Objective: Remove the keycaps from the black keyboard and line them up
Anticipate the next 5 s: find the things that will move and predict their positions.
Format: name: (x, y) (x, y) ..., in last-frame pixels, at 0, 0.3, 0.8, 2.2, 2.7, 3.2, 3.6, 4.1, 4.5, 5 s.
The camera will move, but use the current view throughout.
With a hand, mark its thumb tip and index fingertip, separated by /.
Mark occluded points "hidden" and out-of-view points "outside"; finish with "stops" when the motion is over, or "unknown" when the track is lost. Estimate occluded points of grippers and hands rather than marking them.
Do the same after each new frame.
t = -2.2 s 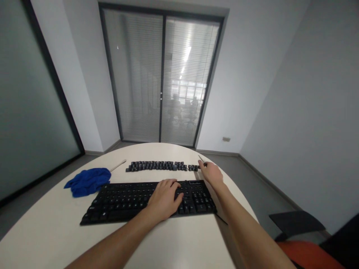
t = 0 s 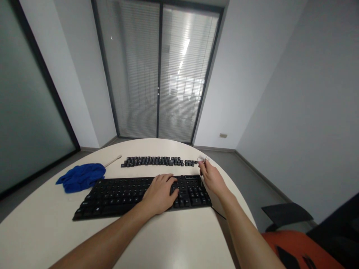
keycap puller: (201, 171) (201, 172) (203, 175) (208, 175) (210, 175) (210, 175) (208, 175) (211, 173) (196, 172) (187, 181)
long black keycap: hidden hidden hidden hidden hidden hidden hidden hidden (185, 173) (174, 179)
left hand: (177, 189)/(177, 181) (177, 189)/(177, 181) (178, 188)/(177, 181) (177, 187)/(177, 182) (178, 187)/(178, 181) (177, 186)/(177, 181) (177, 186)/(177, 180) (177, 187)/(177, 182) (180, 187)/(178, 179) (175, 182)/(176, 179)
right hand: (200, 163)/(200, 169) (199, 163)/(198, 170) (199, 166)/(199, 173) (200, 182)/(206, 186) (201, 182)/(204, 185) (201, 181)/(205, 184) (200, 181)/(205, 184) (201, 175)/(205, 182) (187, 173)/(185, 173) (178, 181)/(175, 174)

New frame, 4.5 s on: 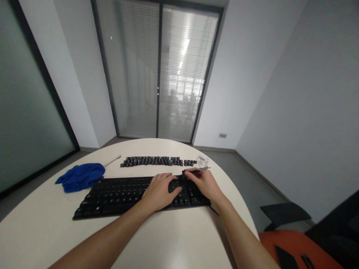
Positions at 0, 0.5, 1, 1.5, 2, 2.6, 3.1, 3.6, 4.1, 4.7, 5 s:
keycap puller: (195, 172) (186, 180) (187, 180) (187, 178) (185, 180) (185, 178) (206, 168) (203, 169) (202, 165) (201, 163) (187, 172)
long black keycap: (185, 173) (174, 179) (172, 179) (172, 179) (172, 175) (174, 178) (198, 167) (198, 170) (198, 167) stops
left hand: (179, 187)/(177, 179) (175, 181)/(175, 179) (174, 182)/(176, 178) (176, 180)/(175, 183) (173, 176)/(174, 179) (176, 181)/(177, 178) (177, 188)/(177, 184) (177, 188)/(177, 184) (177, 188)/(177, 184) (177, 188)/(177, 184) (170, 187)/(173, 184)
right hand: (186, 173)/(184, 172) (177, 181)/(175, 174) (177, 181)/(175, 177) (178, 180)/(176, 177) (177, 187)/(175, 187) (179, 178)/(176, 176) (201, 165)/(199, 165) (198, 168)/(199, 169) (199, 165)/(201, 167) (196, 161)/(198, 162) (184, 171)/(186, 172)

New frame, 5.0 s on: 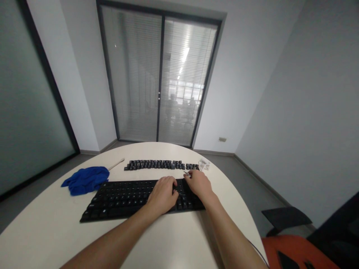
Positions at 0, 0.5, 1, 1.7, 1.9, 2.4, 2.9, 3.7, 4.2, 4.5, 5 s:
black keyboard: (149, 199) (149, 199) (176, 196) (180, 196) (184, 196) (191, 195) (193, 195) (197, 197) stops
keycap puller: (189, 176) (185, 181) (201, 179) (191, 181) (194, 180) (182, 177) (176, 179) (173, 182) (165, 186) (166, 188) (165, 185)
left hand: (173, 190)/(176, 187) (174, 187)/(176, 185) (179, 192)/(174, 183) (165, 194)/(163, 180) (161, 198)/(161, 182) (150, 189)/(154, 176) (153, 192)/(158, 182) (153, 205)/(154, 178) (154, 205)/(156, 179) (151, 204)/(156, 181) (156, 192)/(160, 181)
right hand: (186, 174)/(188, 176) (185, 185)/(185, 181) (202, 180)/(202, 178) (188, 182)/(190, 180) (192, 181)/(193, 180) (179, 175)/(179, 178) (174, 176)/(170, 180) (173, 175)/(170, 180) (162, 184)/(158, 187) (164, 182)/(162, 182) (160, 188)/(160, 188)

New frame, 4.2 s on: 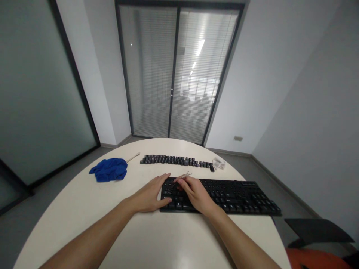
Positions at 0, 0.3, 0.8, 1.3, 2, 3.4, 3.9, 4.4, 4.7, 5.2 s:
keycap puller: (181, 182) (181, 184) (180, 180) (172, 180) (157, 175) (158, 182) (166, 179) (160, 176) (157, 177) (157, 179)
left hand: (169, 199)/(170, 175) (166, 198)/(171, 176) (171, 187)/(175, 176) (175, 186)/(179, 169) (161, 166)/(159, 165) (161, 169)/(161, 172) (170, 183)/(170, 178) (162, 174)/(163, 167) (160, 176)/(158, 171) (160, 182)/(159, 178)
right hand: (178, 179)/(173, 183) (180, 178)/(177, 177) (175, 183)/(175, 183) (170, 189)/(168, 187) (174, 206)/(172, 186) (165, 207)/(168, 192) (170, 194)/(171, 187) (176, 192)/(173, 186) stops

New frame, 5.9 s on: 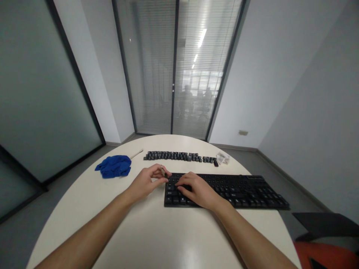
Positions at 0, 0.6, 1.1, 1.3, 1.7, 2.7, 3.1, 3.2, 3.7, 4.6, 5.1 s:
keycap puller: (165, 175) (168, 174) (171, 179) (171, 177) (170, 175) (162, 173) (169, 176) (172, 178) (180, 179) (185, 179) (190, 176)
black keycap: hidden hidden hidden hidden hidden (168, 183) (175, 182) (176, 183) (174, 182) (174, 179) (173, 177)
left hand: (168, 180)/(168, 175) (171, 179)/(170, 175) (173, 184)/(175, 179) (172, 182)/(176, 176) (172, 179)/(175, 177) (163, 170)/(162, 168) (172, 178)/(172, 174) (174, 180)/(174, 173) (175, 183)/(177, 179) (174, 180)/(172, 180) (173, 178)/(171, 177)
right hand: (180, 189)/(175, 187) (179, 188)/(174, 187) (179, 188)/(174, 187) (179, 188)/(174, 187) (179, 189)/(173, 186) (179, 189)/(173, 186) (176, 191)/(174, 179) (175, 189)/(174, 182) (177, 185)/(176, 181) (179, 178)/(177, 180) (181, 172)/(180, 176)

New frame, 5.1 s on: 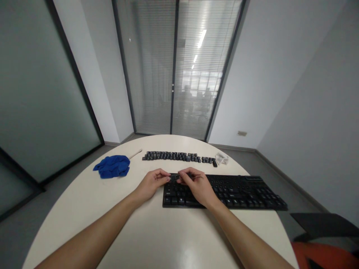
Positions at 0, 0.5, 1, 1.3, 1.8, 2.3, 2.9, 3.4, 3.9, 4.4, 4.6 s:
black keycap: (172, 177) (172, 178) (162, 170) (152, 170) (149, 167) (144, 164) stops
left hand: (171, 179)/(170, 177) (171, 180)/(172, 178) (159, 171)/(160, 169) (149, 168)/(150, 167) (147, 169)/(149, 167) (143, 166)/(144, 162) (143, 163)/(143, 161) (142, 162)/(144, 160) (162, 176)/(166, 169) (168, 192)/(176, 177) (168, 192)/(175, 177)
right hand: (180, 172)/(179, 176) (179, 175)/(178, 177) (183, 172)/(183, 176) (182, 175)/(183, 180) (182, 176)/(183, 182) (182, 176)/(183, 181) (182, 176)/(182, 181) (182, 175)/(184, 178) (181, 175)/(183, 181) (179, 177)/(178, 183) (177, 180)/(177, 184)

